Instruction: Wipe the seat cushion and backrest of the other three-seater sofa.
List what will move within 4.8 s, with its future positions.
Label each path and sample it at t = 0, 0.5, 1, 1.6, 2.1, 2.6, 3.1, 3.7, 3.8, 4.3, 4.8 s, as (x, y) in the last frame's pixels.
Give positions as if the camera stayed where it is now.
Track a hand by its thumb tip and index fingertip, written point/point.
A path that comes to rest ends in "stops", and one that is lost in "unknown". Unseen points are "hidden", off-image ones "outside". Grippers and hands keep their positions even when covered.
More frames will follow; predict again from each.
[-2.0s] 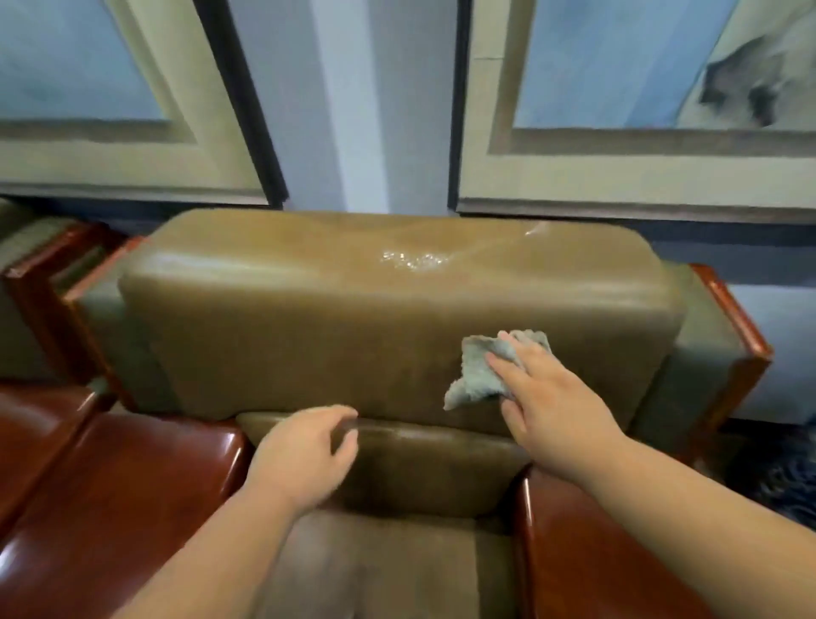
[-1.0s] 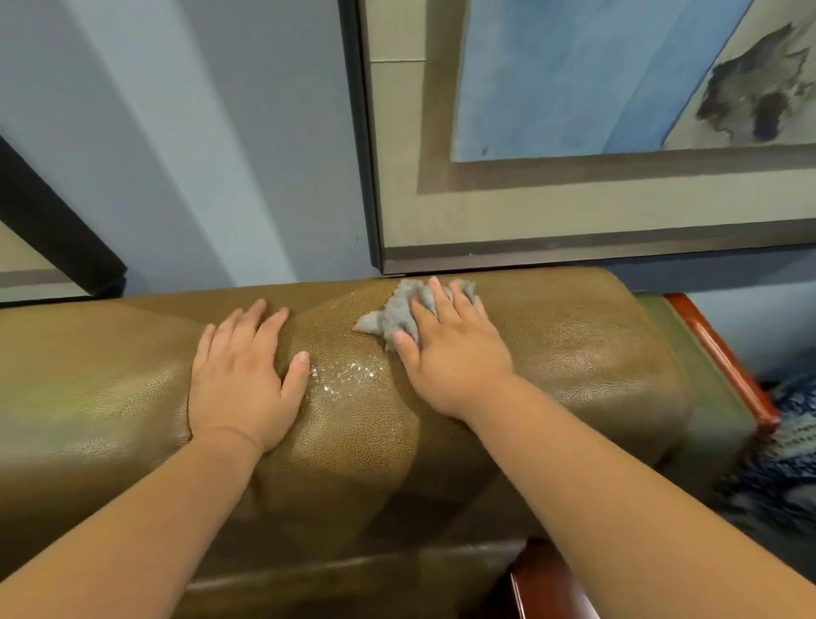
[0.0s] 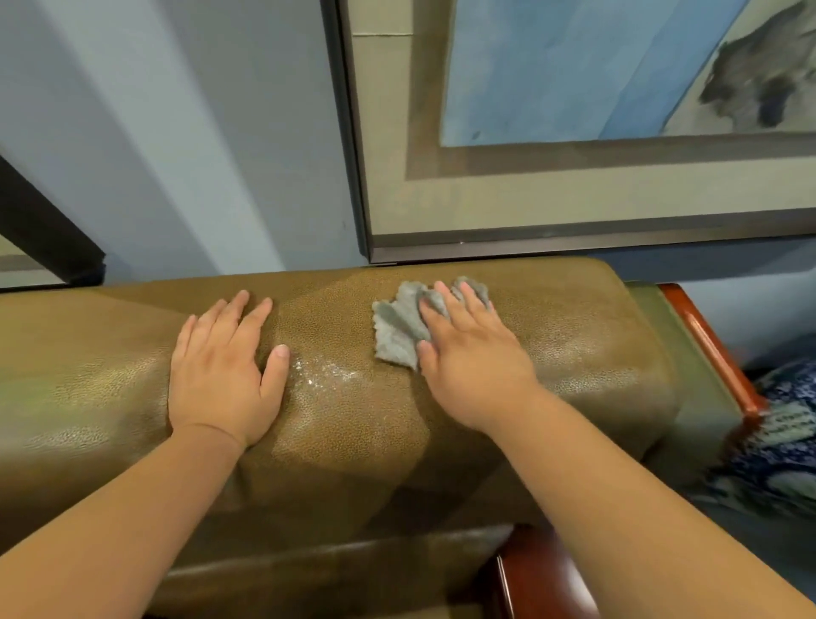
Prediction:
gray cleaning cloth: (416, 320) (355, 358) (290, 341) (310, 343) (96, 393) (164, 307) (56, 336) (167, 294) (161, 286) outside outside
left hand: (279, 341)/(261, 303) (280, 345)/(260, 303) (263, 346)/(260, 305) (186, 337)/(214, 319) (49, 386)/(36, 341) (41, 392)/(37, 343) (25, 378)/(38, 342) outside outside outside outside
right hand: (424, 334)/(430, 291) (359, 383)/(367, 328) (267, 381)/(282, 324) (312, 362)/(332, 310) (102, 420)/(126, 356) (167, 323)/(190, 286) (45, 367)/(71, 319) (141, 307)/(201, 280) (135, 304)/(189, 276) outside outside/(6, 347)

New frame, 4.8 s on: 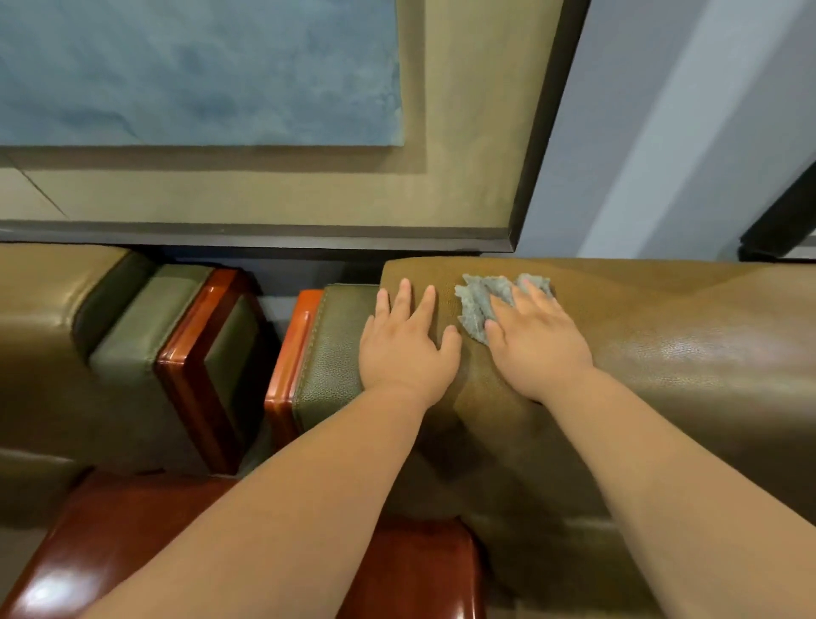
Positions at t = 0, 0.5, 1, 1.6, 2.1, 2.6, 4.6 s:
gray cleaning cloth: (491, 303) (440, 318) (504, 336) (630, 380) outside outside outside
left hand: (450, 321)/(429, 281) (404, 308)/(423, 284) (419, 315)/(423, 286) (475, 310)/(434, 295) (796, 362)/(785, 317) (777, 366)/(762, 318) outside
right hand: (492, 321)/(493, 295) (434, 344)/(440, 300) (494, 357)/(511, 312) (603, 399)/(636, 353) outside outside outside

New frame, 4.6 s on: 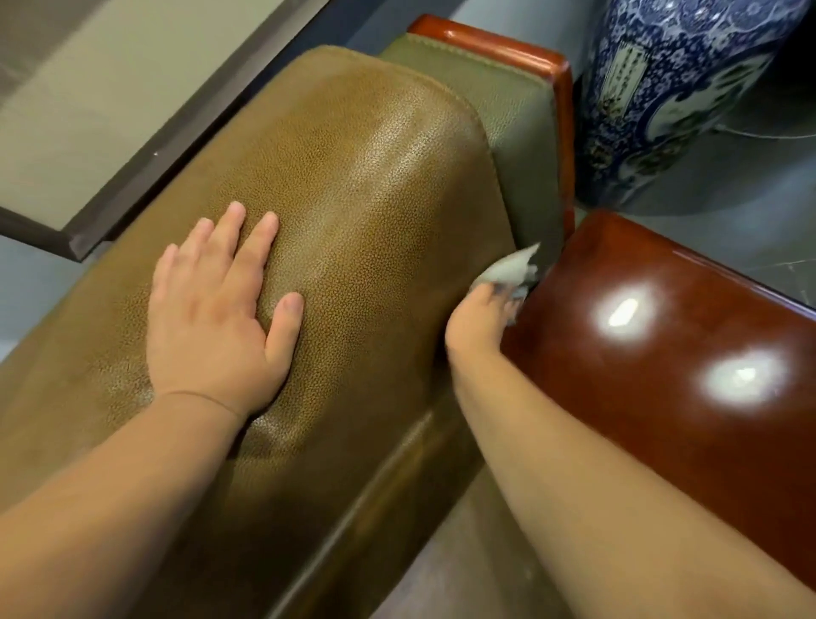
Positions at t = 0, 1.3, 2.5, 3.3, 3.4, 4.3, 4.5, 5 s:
gray cleaning cloth: (510, 274) (495, 262) (303, 438) (290, 510) (317, 482) (188, 615) (157, 606) outside
left hand: (290, 289)/(260, 214) (291, 286)/(261, 214) (161, 458)/(132, 376) (82, 572)/(21, 503) (80, 571)/(21, 501) outside outside outside
right hand: (487, 298)/(503, 289) (470, 282)/(508, 272) (281, 486)/(305, 429) (263, 554)/(296, 506) (289, 504)/(333, 469) outside/(199, 583) outside/(169, 588) outside/(198, 608)

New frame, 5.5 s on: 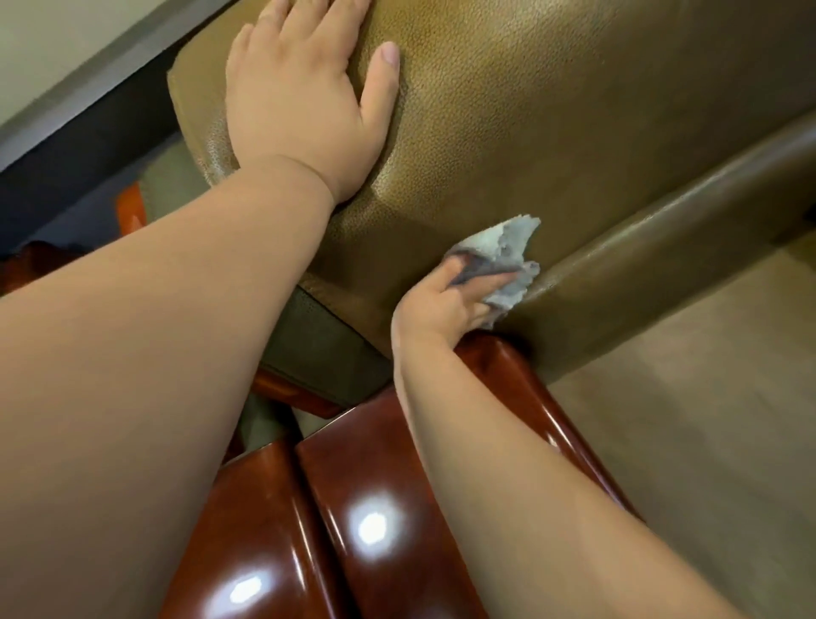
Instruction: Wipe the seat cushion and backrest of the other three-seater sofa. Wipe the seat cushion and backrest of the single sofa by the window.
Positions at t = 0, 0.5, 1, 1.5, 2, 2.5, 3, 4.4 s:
gray cleaning cloth: (497, 262) (492, 245) (416, 263) outside outside hidden hidden hidden
left hand: (383, 43)/outside (384, 48)/outside (384, 48)/outside (632, 287)/(553, 255) outside unknown
right hand: (456, 263)/(509, 276) (465, 227)/(495, 273) (387, 254)/(398, 268) outside/(809, 353) outside unknown

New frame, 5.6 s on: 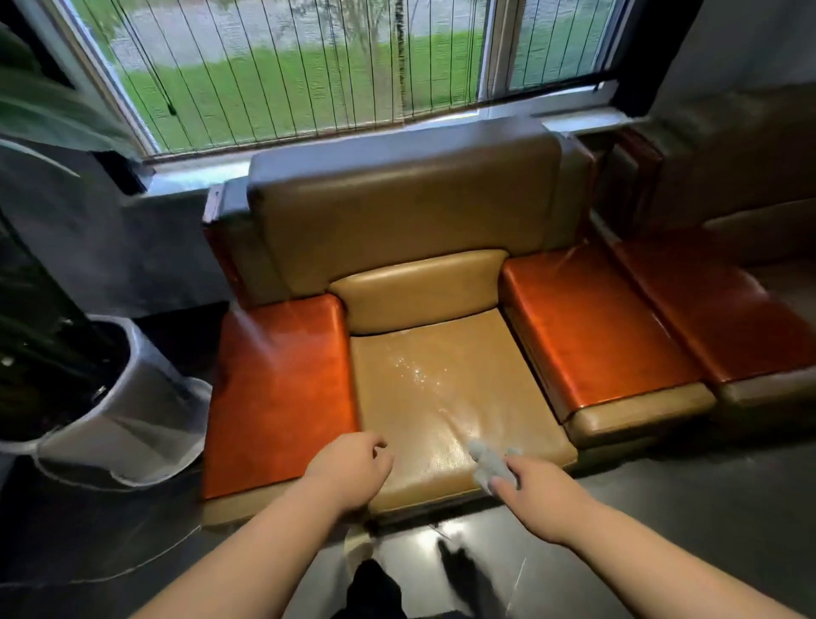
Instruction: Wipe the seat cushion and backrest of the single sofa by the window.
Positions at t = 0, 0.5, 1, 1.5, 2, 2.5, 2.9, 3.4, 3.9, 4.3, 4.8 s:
gray cleaning cloth: (492, 466) (440, 407) (418, 413) (391, 429) (395, 435) (412, 441) (403, 439) (432, 440) (447, 436) (451, 436) (477, 431)
left hand: (391, 450)/(385, 443) (357, 381)/(354, 383) (372, 415)/(372, 395) (363, 434)/(363, 420) (365, 431)/(362, 422) (363, 428)/(362, 423) (364, 426)/(364, 421) (376, 435)/(372, 431) (382, 439)/(374, 434) (388, 441)/(377, 430) (411, 430)/(411, 415)
right hand: (492, 479)/(506, 491) (437, 415)/(445, 428) (413, 419)/(422, 420) (388, 453)/(393, 424) (389, 457)/(399, 433) (400, 457)/(409, 438) (393, 454)/(404, 431) (422, 446)/(435, 428) (437, 444)/(452, 427) (440, 444)/(454, 425) (464, 436)/(482, 421)

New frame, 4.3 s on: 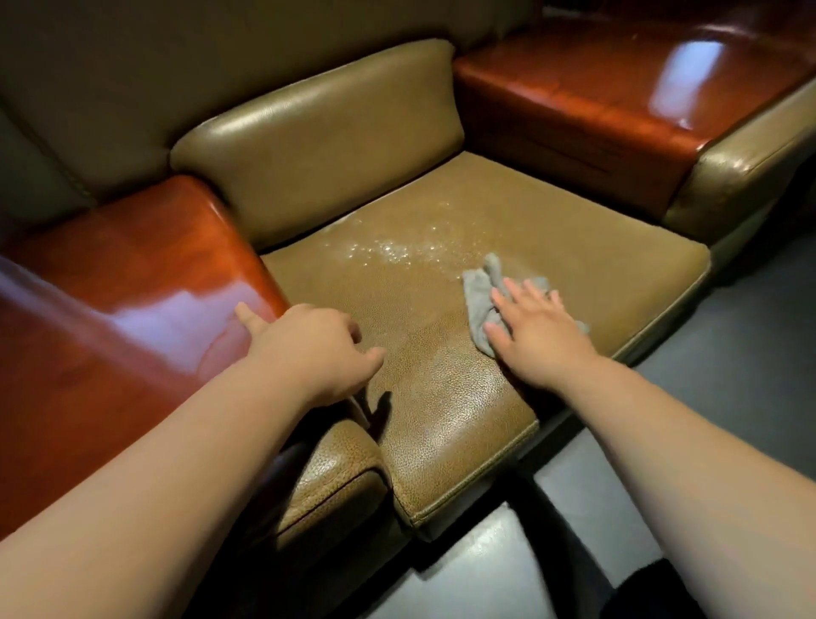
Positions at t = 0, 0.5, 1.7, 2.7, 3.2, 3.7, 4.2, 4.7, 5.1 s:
gray cleaning cloth: (500, 301) (539, 280) (481, 298) (568, 244) (627, 232) (568, 207) (535, 201) (482, 216) (459, 225)
left hand: (387, 343)/(354, 347) (423, 319)/(409, 302) (434, 334)/(412, 312) (526, 311)/(515, 266) (528, 315)/(516, 267) (526, 310)/(514, 265) (505, 290)/(497, 262) (380, 252)/(364, 234) (378, 271)/(366, 260)
right hand: (489, 319)/(495, 287) (522, 295)/(539, 263) (477, 316)/(476, 277) (568, 256)/(570, 234) (619, 240)/(639, 225) (565, 211)/(580, 200) (527, 210)/(535, 201) (472, 226)/(481, 204) (452, 236)/(465, 211)

